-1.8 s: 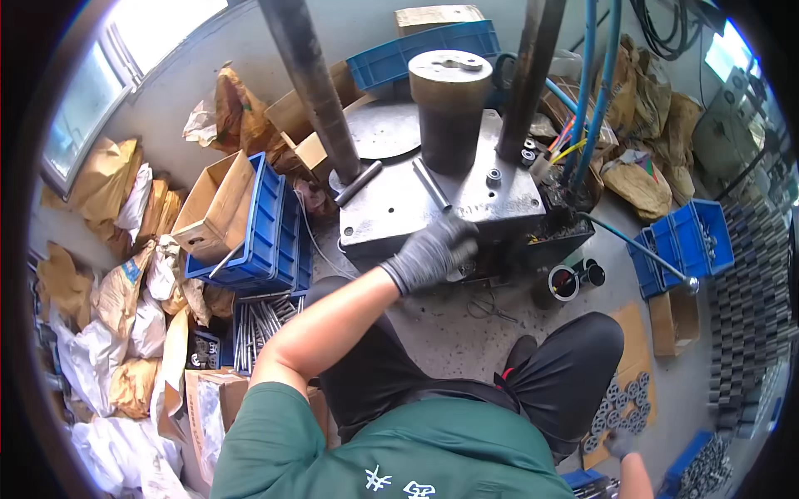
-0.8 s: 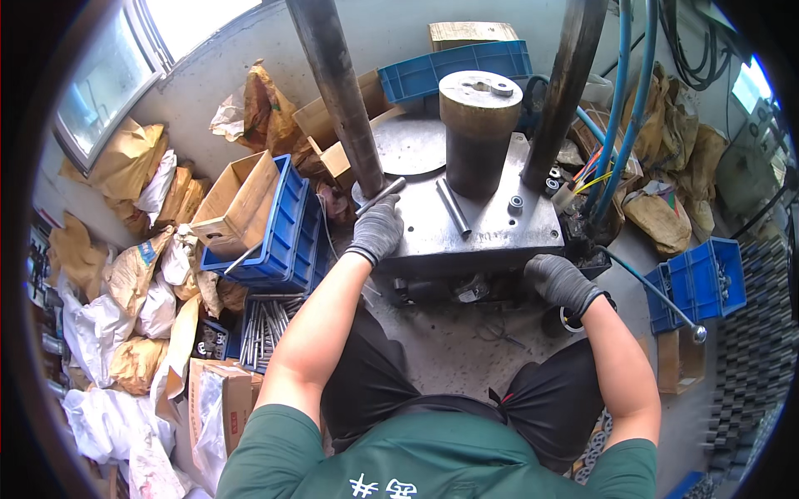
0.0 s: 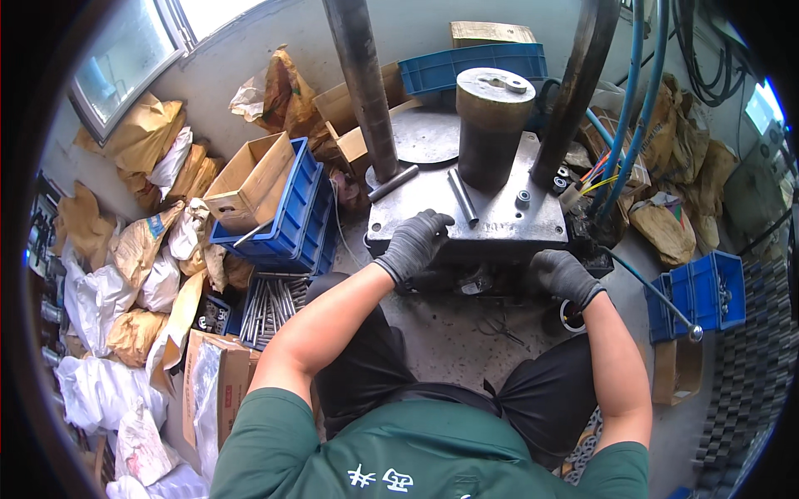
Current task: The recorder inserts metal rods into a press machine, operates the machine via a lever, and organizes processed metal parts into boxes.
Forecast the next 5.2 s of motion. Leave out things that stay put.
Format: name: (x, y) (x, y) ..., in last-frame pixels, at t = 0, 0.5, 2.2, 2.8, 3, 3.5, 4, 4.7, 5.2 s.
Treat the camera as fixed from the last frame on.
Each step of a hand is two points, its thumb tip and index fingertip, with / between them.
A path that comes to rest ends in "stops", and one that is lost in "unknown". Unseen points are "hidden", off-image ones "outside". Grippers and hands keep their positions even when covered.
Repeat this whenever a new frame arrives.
steel shaft rod: hidden hidden (282, 269) (433, 193) (432, 183) (454, 170) (513, 227) (514, 262) (620, 310)
left hand: (441, 234)/(450, 223) (328, 281)/(332, 278) (270, 256)/(273, 256) (438, 172)/(430, 167) (457, 203)/(450, 186) (461, 202)/(463, 201) (499, 243)/(501, 250) (472, 254)/(478, 240) (427, 231)/(437, 221)
right hand: (543, 273)/(534, 267) (559, 277)/(552, 269) (551, 257)/(547, 248) (526, 211)/(530, 193) (522, 208)/(525, 199) (549, 189)/(547, 187) (551, 199)/(546, 190) (506, 243)/(498, 250) (612, 299)/(609, 302)

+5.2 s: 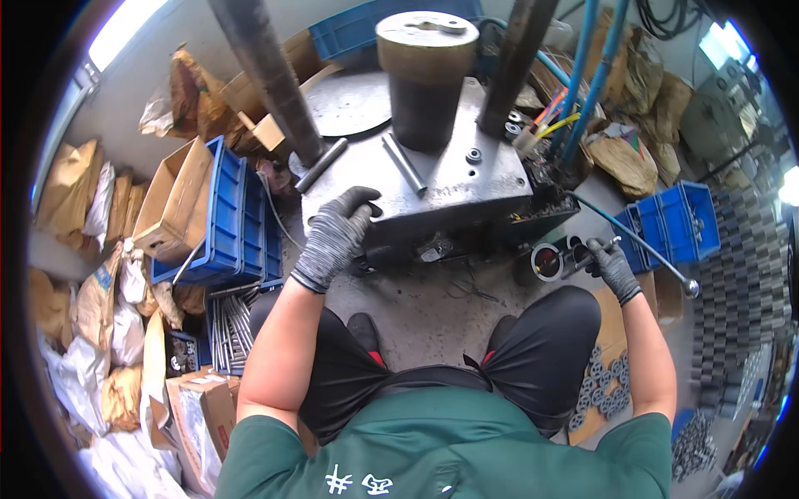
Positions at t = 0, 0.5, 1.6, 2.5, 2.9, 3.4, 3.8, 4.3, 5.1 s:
steel shaft rod: (597, 254) (553, 363) hidden (560, 350) (571, 335) (582, 334) (591, 260) (461, 227) (454, 229)
small steel collar ring: hidden hidden hidden hidden hidden hidden hidden (454, 213) (437, 205)
grey metal gear wheel: hidden hidden (557, 357) (550, 357) (549, 358) (566, 361) (588, 283) (493, 287) (486, 269)
left hand: (370, 212)/(378, 198) (371, 165)/(366, 158) (360, 170)/(356, 159) (364, 178)/(359, 166) (369, 182)/(366, 170) (381, 185)/(378, 172) (436, 200)/(435, 185) (493, 256)/(496, 254) (474, 236)/(480, 247)
right hand: (586, 244)/(583, 247) (555, 352)/(558, 354) (553, 347)/(553, 351) (545, 346)/(560, 345) (552, 347)/(563, 342) (561, 352)/(562, 347) (580, 283)/(582, 279) (529, 259)/(536, 249) (651, 260)/(659, 221)

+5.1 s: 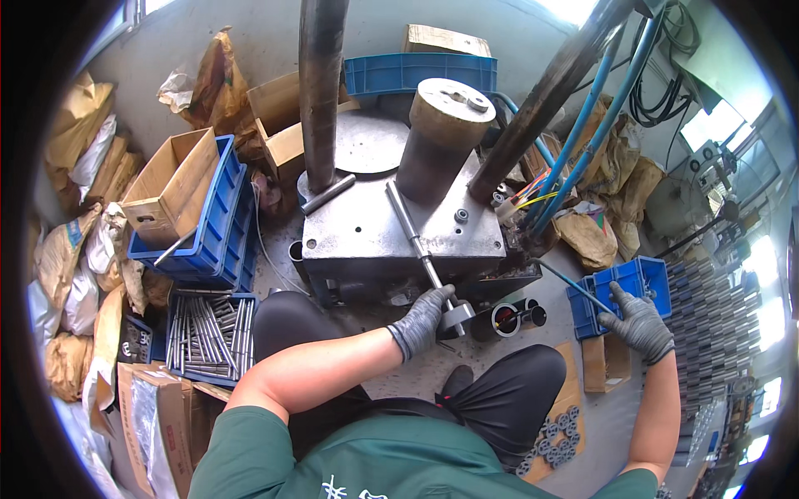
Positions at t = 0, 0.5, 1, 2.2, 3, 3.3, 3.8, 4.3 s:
steel shaft rod: (433, 277) (420, 265) (425, 102) (460, 54) (470, 53) stops
steel tube sleeve: (402, 213) (395, 192) outside outside outside outside (479, 0) (476, 7)
small steel collar ring: (422, 253) (410, 237) (422, 68) (468, 30) (478, 33) stops
grey metal gear wheel: (456, 316) (436, 302) (444, 144) (460, 93) stops
blue press lever with ball knob: (582, 289) (579, 287) (580, 288) (571, 298) (566, 308) stops
left hand: (450, 286)/(453, 296) (434, 273)/(436, 277) (448, 119)/(449, 120) (474, 72)/(462, 69) (477, 68)/(468, 60) stops
right hand: (603, 317)/(612, 287) (610, 315)/(607, 309) (608, 308)/(607, 301) (587, 346)/(581, 332) (580, 358)/(581, 356) stops

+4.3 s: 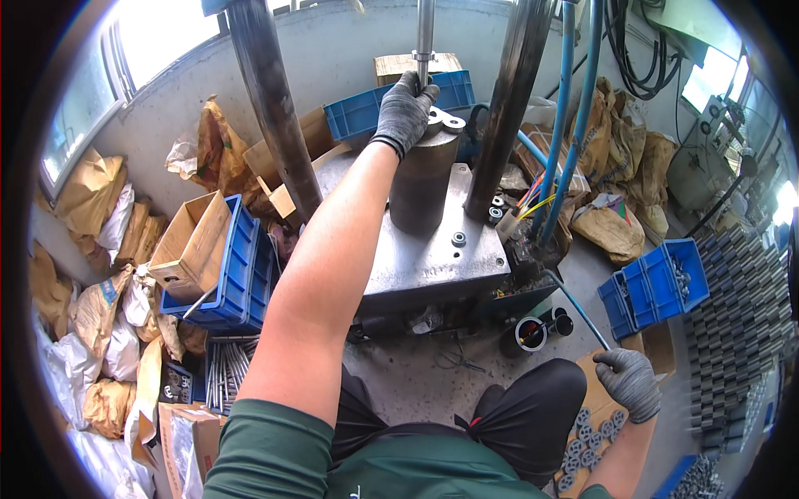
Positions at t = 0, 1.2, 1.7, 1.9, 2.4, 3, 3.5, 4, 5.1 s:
steel shaft rod: (423, 77) (425, 83) (423, 84) (422, 86) (424, 88) stops
steel tube sleeve: (426, 25) (429, 36) (427, 42) (426, 45) (427, 48) (427, 49) (428, 49) (427, 48) (425, 40)
small steel collar ring: (423, 56) (426, 56) (424, 57) (424, 61) (426, 66) (426, 70) stops
blue press lever with ball knob: (581, 314) (582, 320) (584, 313) (583, 315) (585, 314) (585, 311) (585, 311) (588, 300) (615, 243)
left hand: (435, 88)/(428, 86) (413, 58)/(428, 83) (415, 59)/(428, 83) (414, 61)/(429, 83) (414, 65)/(431, 86) (411, 68)/(429, 88) (406, 70)/(431, 89) (409, 70)/(431, 86) (411, 68)/(419, 71)
right hand: (600, 367)/(601, 360) (597, 385)/(591, 375) (605, 372)/(601, 364) (600, 379)/(598, 377) (607, 371)/(601, 363) (609, 369)/(602, 358) (610, 367)/(603, 355) (630, 331)/(624, 317) (645, 168)/(653, 177)

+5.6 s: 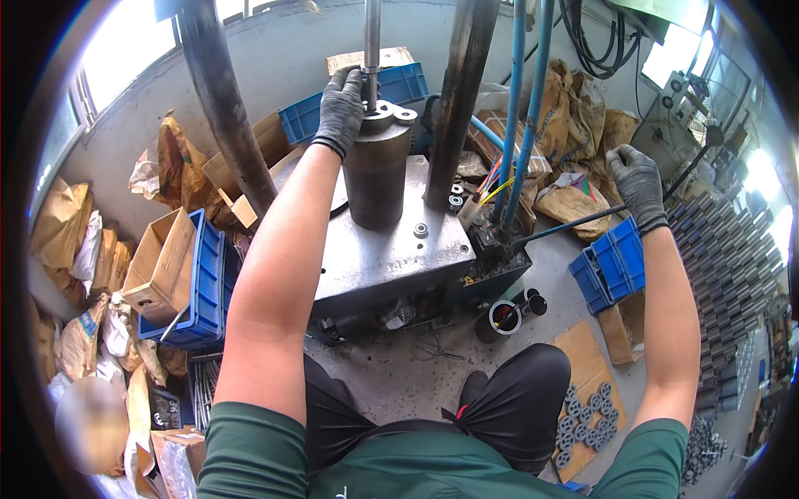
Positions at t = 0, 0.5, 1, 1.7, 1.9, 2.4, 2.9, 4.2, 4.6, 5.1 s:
steel shaft rod: (372, 90) (376, 84) (370, 88) (369, 90) (369, 91) (343, 83) (350, 76) (368, 75) (364, 74) (390, 70)
steel tube sleeve: (372, 32) (377, 32) (370, 26) (371, 32) (372, 33) (271, 47) (277, 32) (320, 4) outside outside
small steel collar ring: (372, 70) (375, 69) (369, 73) (368, 77) (369, 78) (323, 71) (322, 57) (349, 45) (344, 41) (390, 28)
grey metal gear wheel: (377, 116) (382, 114) (377, 116) (378, 118) (380, 116) (366, 92) (369, 83) (383, 81) (379, 79) (401, 77)
small round steel bushing: (421, 231) (421, 231) hidden hidden hidden (381, 110) (390, 111) (390, 118) stops
blue press lever with ball knob: (579, 221) (598, 283) (598, 283) (598, 283) (598, 283) (598, 283) (598, 283) (585, 268) (584, 211) (579, 216)
left hand: (360, 68)/(368, 71) (387, 77)/(373, 74) (381, 91)/(380, 83) (381, 91)/(378, 84) (384, 88)/(381, 83) (346, 63)/(349, 71) (338, 49)/(345, 60) (366, 45)/(360, 48) (363, 41)/(357, 47) (406, 31)/(397, 43)
right hand: (609, 155)/(615, 159) (545, 303)/(541, 281) (414, 245)/(417, 232) (411, 127)/(415, 119) (399, 117)/(401, 113) (388, 118)/(392, 112) (386, 119)/(395, 101) (602, 282)/(608, 277) (585, 132)/(612, 104) (600, 149)/(599, 145)

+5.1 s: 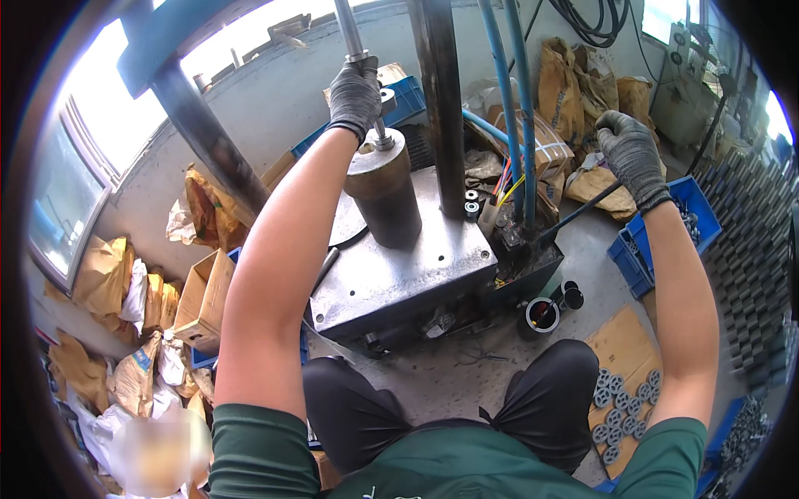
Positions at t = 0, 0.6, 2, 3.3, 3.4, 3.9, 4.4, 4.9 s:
blue press lever with ball knob: (587, 206) (577, 258) (575, 294) (583, 226) (586, 237) (567, 268) (575, 292) (574, 284)
right hand: (599, 127)/(599, 123) (624, 245)/(621, 221) (602, 354)/(601, 350) (626, 148)/(625, 130) (636, 174)/(634, 153) (618, 296)/(607, 288) (606, 351)/(597, 342) (612, 337)/(603, 327)

